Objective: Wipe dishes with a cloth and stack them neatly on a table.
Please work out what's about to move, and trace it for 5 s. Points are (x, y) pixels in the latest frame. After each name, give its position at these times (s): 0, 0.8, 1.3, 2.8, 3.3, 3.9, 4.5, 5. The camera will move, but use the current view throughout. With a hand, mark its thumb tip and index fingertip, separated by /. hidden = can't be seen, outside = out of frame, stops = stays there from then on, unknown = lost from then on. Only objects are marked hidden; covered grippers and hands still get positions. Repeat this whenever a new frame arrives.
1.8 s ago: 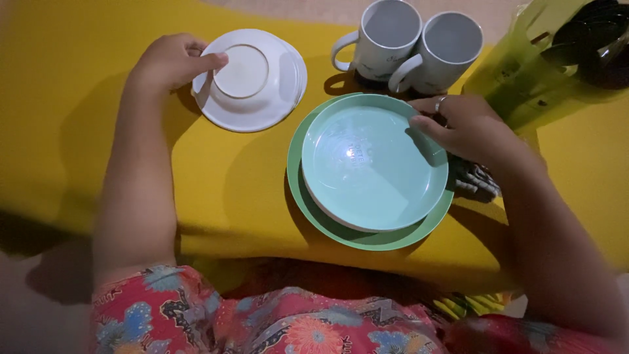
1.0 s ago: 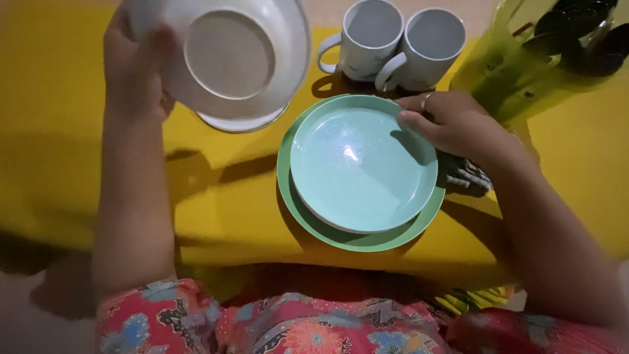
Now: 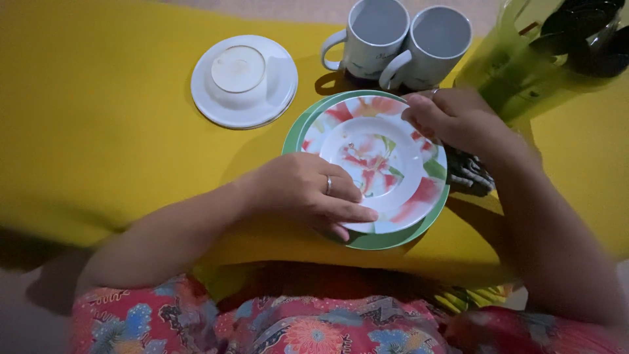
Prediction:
floral bowl: (244, 80) (245, 80) (245, 81) (369, 156) (365, 156) (365, 156) (365, 156) hidden
floral bowl: hidden hidden hidden (247, 82) (245, 81) (238, 46) (366, 164) (370, 162)
left hand: (346, 236)/(372, 221) (220, 65)/(202, 66) (216, 64)/(203, 52) (340, 221)/(362, 215) (234, 72)/(195, 62) (211, 24)/(200, 0) (340, 208)/(372, 217) (335, 219)/(364, 182)
right hand: (411, 101)/(410, 118) (418, 97)/(407, 105) (372, 186)/(355, 150) (408, 123)/(401, 85) (408, 123)/(399, 95) (409, 121)/(397, 97) (418, 96)/(412, 87) (419, 97)/(413, 88)

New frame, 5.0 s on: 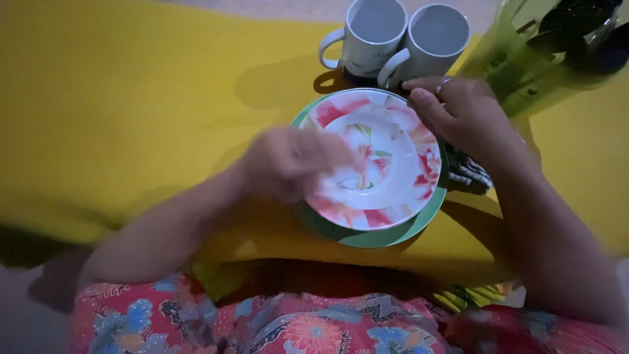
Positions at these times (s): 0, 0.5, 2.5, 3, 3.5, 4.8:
floral bowl: (369, 159) (369, 159) (212, 68) stops
mint green plate: hidden hidden (269, 70) (283, 66) stops
large green plate: (366, 174) (362, 174) (227, 85) (237, 84) stops
left hand: (332, 216)/(361, 180) (302, 116)/(302, 125) (165, 60)/(159, 59) unknown

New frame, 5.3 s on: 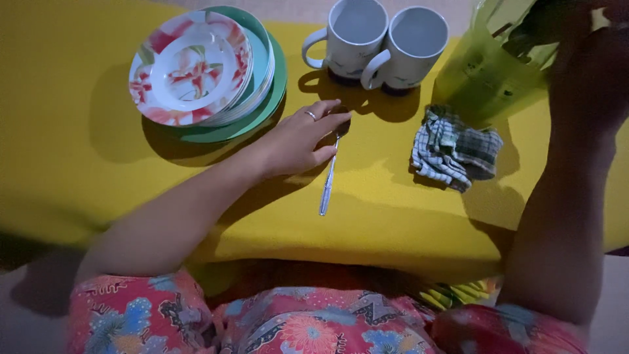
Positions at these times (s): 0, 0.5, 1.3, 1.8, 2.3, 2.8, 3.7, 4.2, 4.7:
small metal spoon: (332, 165) (332, 165) (337, 149) (321, 154) stops
large metal spoon: hidden hidden (367, 153) (347, 155) stops
slender metal spoon: hidden hidden hidden hidden hidden (381, 159) (374, 173) stops
left hand: (333, 153)/(349, 113) (332, 150)/(344, 105) (357, 199)/(383, 156) (334, 205)/(362, 162) (334, 206)/(365, 154) (347, 213)/(383, 170) (342, 233)/(375, 196) (336, 233)/(368, 176) (333, 213)/(355, 165)
right hand: (577, 43)/(581, 28) (594, 108)/(612, 95) (491, 58)/(482, 55) (546, 43)/(540, 47) unknown

